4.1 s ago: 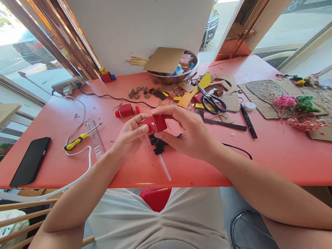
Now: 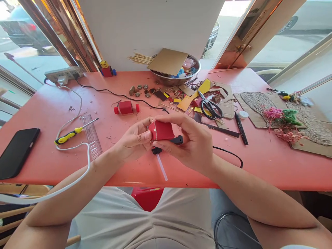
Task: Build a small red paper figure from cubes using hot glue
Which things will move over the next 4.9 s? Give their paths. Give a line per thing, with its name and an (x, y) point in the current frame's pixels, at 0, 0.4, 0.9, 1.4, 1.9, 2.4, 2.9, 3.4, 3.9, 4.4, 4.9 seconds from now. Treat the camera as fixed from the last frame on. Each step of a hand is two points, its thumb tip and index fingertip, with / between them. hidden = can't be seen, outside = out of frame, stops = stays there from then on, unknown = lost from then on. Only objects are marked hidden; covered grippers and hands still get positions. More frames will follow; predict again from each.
left hand: (155, 132)/(161, 129) (156, 134)/(163, 130) (157, 136)/(161, 130) (158, 137)/(162, 129) (157, 136)/(164, 128) (157, 137)/(164, 131) (158, 137)/(166, 125) (156, 139)/(164, 127) (156, 139)/(161, 129) (159, 131)/(162, 121) (158, 130)/(161, 122)
right hand: (148, 142)/(149, 124) (148, 143)/(150, 126) (148, 143)/(147, 126) (146, 146)/(147, 127) (149, 144)/(152, 126) (151, 145)/(152, 125) (148, 145)/(150, 125) (147, 145)/(148, 126) (147, 151)/(152, 126) (153, 138)/(153, 122) (151, 136)/(154, 120)

